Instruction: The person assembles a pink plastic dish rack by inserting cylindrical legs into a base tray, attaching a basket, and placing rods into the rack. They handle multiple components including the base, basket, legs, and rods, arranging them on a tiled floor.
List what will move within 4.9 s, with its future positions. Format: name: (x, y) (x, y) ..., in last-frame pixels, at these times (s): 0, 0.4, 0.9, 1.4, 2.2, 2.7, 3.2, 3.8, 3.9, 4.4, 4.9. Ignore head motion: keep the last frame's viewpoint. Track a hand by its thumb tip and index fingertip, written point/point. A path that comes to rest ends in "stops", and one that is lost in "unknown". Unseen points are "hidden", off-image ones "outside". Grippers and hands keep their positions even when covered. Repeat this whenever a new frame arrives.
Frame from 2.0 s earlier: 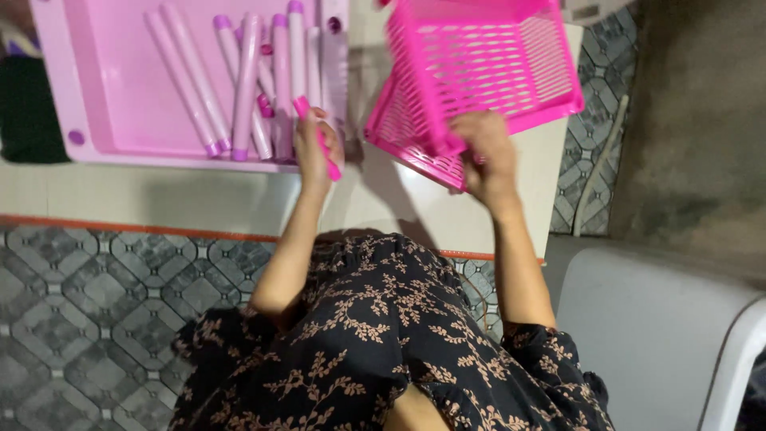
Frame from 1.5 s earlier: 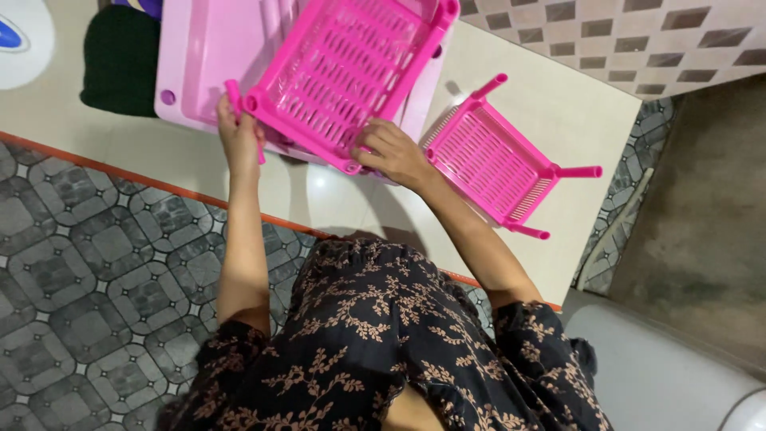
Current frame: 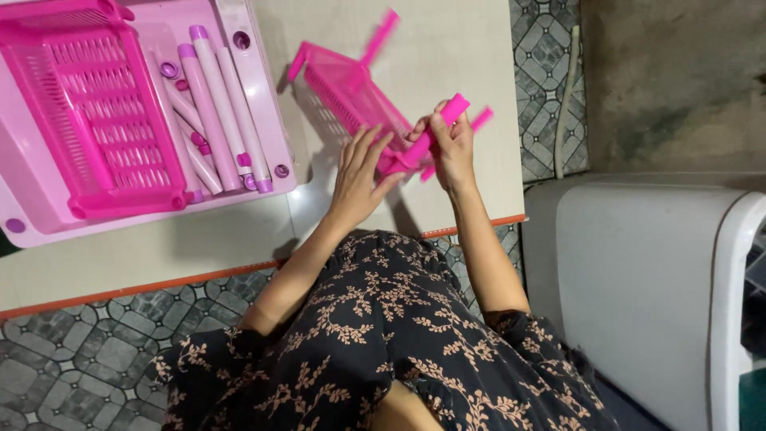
hot pink slotted basket: (353, 105) (429, 147) (392, 133) (402, 113) (376, 120) (367, 114) (338, 122) (291, 218) (256, 239) (212, 233) (322, 157)
long hot pink leg: (436, 129) (476, 105) (526, 154) (423, 119) (521, 168) (503, 152) (466, 132) (307, 81) (261, 80) hidden hidden
long hot pink leg: (476, 122) (550, 167) (475, 137) (425, 81) (525, 123) (488, 119) (436, 85) (282, 39) (230, 36) hidden hidden
long hot pink leg: (379, 38) (415, 54) (461, 74) (527, 119) (496, 141) (483, 84) (435, 53) (278, 48) (232, 48) hidden hidden
short hot pink foot: hidden hidden hidden hidden hidden hidden hidden (384, 201) (351, 218) (307, 211) (404, 143)
left hand: (401, 177)/(386, 136) (436, 193)/(420, 166) (351, 162)/(340, 148) (407, 174)/(382, 118) (307, 145)/(293, 131) (286, 104)/(284, 90) (425, 191)/(407, 164) (251, 272)/(259, 264) (200, 296)/(227, 282) (125, 269)/(174, 250) (250, 211)/(284, 184)
right hand: (436, 116)/(436, 109) (486, 69)/(478, 59) (498, 160)/(498, 121) (391, 115)/(392, 123) (505, 153)/(508, 128) (453, 158)/(461, 148) (437, 107)/(443, 100) (277, 70)/(273, 63) (232, 72)/(227, 60) (252, 54)/(244, 32) (394, 153)/(410, 135)

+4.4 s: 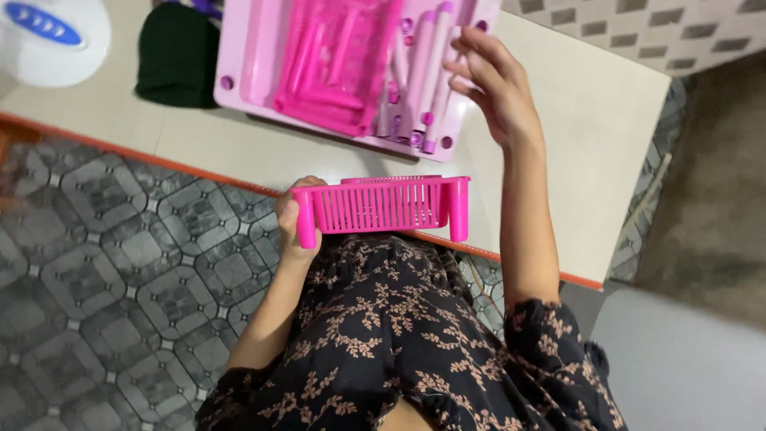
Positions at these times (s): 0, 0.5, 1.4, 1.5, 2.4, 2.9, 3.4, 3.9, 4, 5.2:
hot pink slotted basket: (381, 204) (508, 176) (531, 192) (545, 178) (580, 176) (567, 149) (525, 161) (538, 187) (546, 198) (306, 226)
short hot pink foot: (458, 215) (594, 195) (714, 242) outside (708, 146) (602, 204) (666, 186) (614, 185) (609, 192) (365, 39)
short hot pink foot: hidden hidden (615, 133) (643, 110) (683, 112) (572, 189) (681, 165) (650, 163) (642, 170) (354, 26)
short hot pink foot: hidden hidden hidden hidden hidden (642, 79) (614, 100) (615, 141) (611, 151) (368, 35)
short hot pink foot: hidden hidden hidden hidden hidden hidden (583, 209) hidden hidden (369, 139)
left hand: (290, 203)/(321, 201) (415, 196)/(440, 181) (510, 183)/(513, 177) (498, 194)/(502, 187) (411, 265)/(470, 237) (527, 174)/(535, 165) (446, 175)/(476, 158) (463, 228)/(489, 213) (471, 213)/(499, 191) (181, 241)/(212, 223)
right hand: (476, 58)/(469, 35) (582, 200)/(601, 189) (759, 254)/(740, 253) outside (693, 116)/(700, 106) (571, 178)/(583, 182) (742, 161)/(708, 153) (605, 149)/(612, 133) (592, 158)/(602, 140) (367, 4)/(358, 3)

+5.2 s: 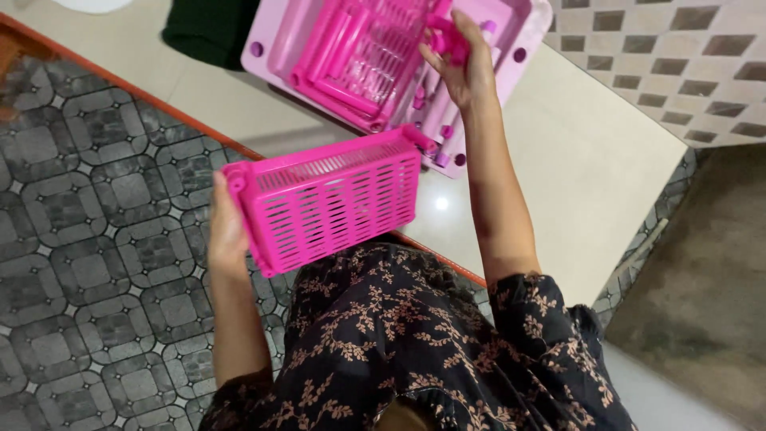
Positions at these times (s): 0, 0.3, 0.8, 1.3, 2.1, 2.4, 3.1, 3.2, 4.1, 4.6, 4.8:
hot pink slotted basket: (365, 54) (365, 54) (365, 54) (365, 54) (365, 54) (365, 54) (393, 56) (407, 63) (560, 209) (587, 190) (572, 186)
hot pink slotted basket: (333, 201) (342, 186) (433, 178) (439, 198) (327, 116) (462, 115) (577, 210) (565, 211) (547, 212) (573, 194) (559, 190)
short hot pink foot: (419, 139) (433, 117) (548, 152) (503, 179) hidden hidden hidden hidden hidden hidden hidden
left hand: (214, 176)/(246, 170) (219, 163)/(254, 156) (326, 179)/(358, 174) (455, 151)/(463, 151) (306, 113)/(300, 85) (525, 152)/(533, 94) (351, 33)/(349, 33) (366, 43)/(365, 47) (509, 196)/(509, 185) (535, 178)/(524, 175) (530, 176)/(516, 174)
right hand: (463, 14)/(454, 10) (457, 37)/(456, 25) (540, 141)/(555, 140) (493, 147)/(507, 157) (397, 129)/(426, 68) (456, 183)/(494, 157) (557, 248)/(585, 242) (560, 243)/(578, 238) (561, 244)/(560, 235) (590, 225)/(606, 219) (576, 220)/(584, 213)

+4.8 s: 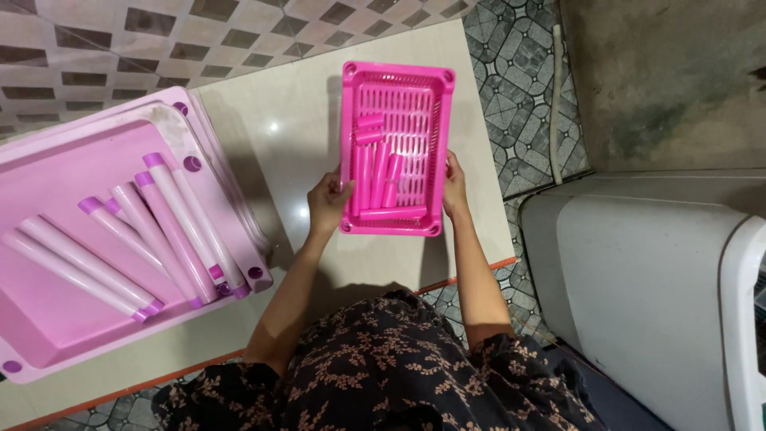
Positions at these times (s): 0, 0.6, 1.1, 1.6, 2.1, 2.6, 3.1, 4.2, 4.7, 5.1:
hot pink slotted basket: (395, 150) (372, 147) (366, 150) (338, 197) (391, 179) (447, 117) (444, 105) stops
hot pink slotted basket: (395, 153) (372, 152) (366, 148) (359, 166) (313, 165) (357, 131) (347, 121) stops
light pink base tray: (96, 237) (96, 237) (96, 237) (96, 237) (96, 237) (96, 237) (96, 237) (95, 208) (94, 220) (242, 210)
pale pink rod with purple tip: (132, 248) (132, 248) (132, 248) (132, 248) (132, 248) (132, 248) (132, 248) (154, 208) (156, 221) (293, 219)
left hand: (353, 183)/(342, 190) (336, 179)/(327, 184) (342, 192)/(337, 178) (304, 227)/(283, 207) (351, 215)/(338, 202) (330, 163)/(318, 142) (313, 198)/(295, 177) (36, 300)/(0, 299) (37, 305)/(9, 312) (120, 302)/(118, 296)
right hand: (432, 164)/(434, 148) (428, 168)/(426, 161) (437, 202)/(431, 186) (421, 213)/(418, 205) (424, 207)/(430, 179) (468, 127)/(481, 99) (438, 145)/(444, 124) (254, 207)/(268, 191) (255, 218)/(275, 202) (419, 216)/(419, 225)

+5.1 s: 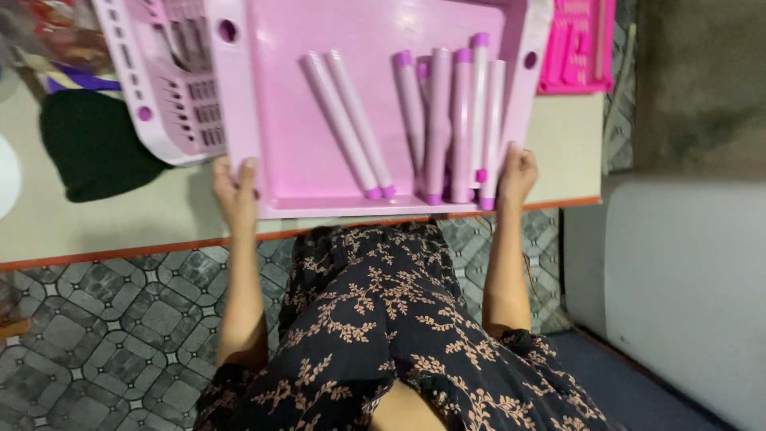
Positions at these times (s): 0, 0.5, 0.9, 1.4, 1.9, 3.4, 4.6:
light pink base tray: (377, 96) (520, 181) (474, 169) (464, 163) (467, 166) (476, 167) (476, 167)
pale pink rod with purple tip: (412, 120) (536, 201) (490, 175) (495, 167) (497, 168) (469, 169) (475, 177)
left hand: (250, 161)/(243, 160) (409, 236)/(397, 222) (381, 227)/(372, 216) (374, 220)/(364, 212) (376, 219)/(364, 204) (473, 185)/(488, 170) (378, 210)/(374, 188)
right hand: (515, 145)/(510, 157) (633, 206)/(622, 227) (560, 184)/(577, 169) (474, 216)/(491, 195) (472, 208)/(482, 197) (499, 204)/(497, 199) (486, 163)/(487, 156)

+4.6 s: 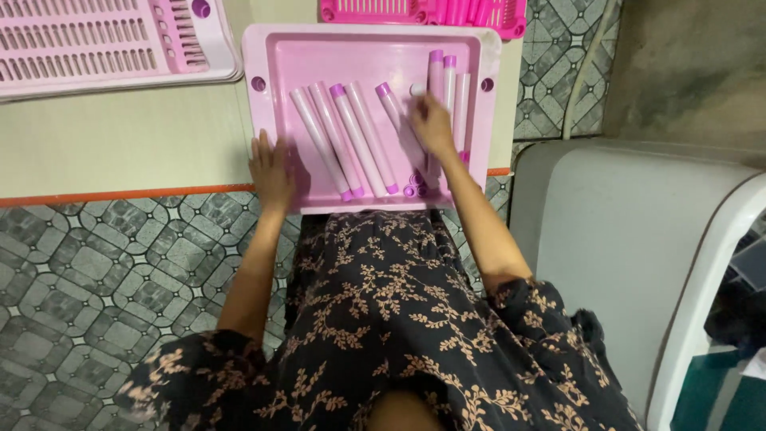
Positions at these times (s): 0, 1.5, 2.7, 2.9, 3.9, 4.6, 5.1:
pale pink rod with purple tip: (401, 126) (393, 119) (515, 76) (540, 83) (518, 55) stops
left hand: (289, 159)/(282, 134) (307, 171)/(297, 144) (298, 164)/(254, 123) (299, 159)/(256, 117) (285, 150)/(268, 118) (293, 157)/(274, 117) (294, 160)/(277, 120)
right hand: (413, 110)/(415, 101) (401, 141)/(409, 125) (526, 128)/(540, 97) (556, 116)/(567, 89) (537, 64)/(536, 43) (538, 43)/(546, 38) (529, 54)/(549, 27)

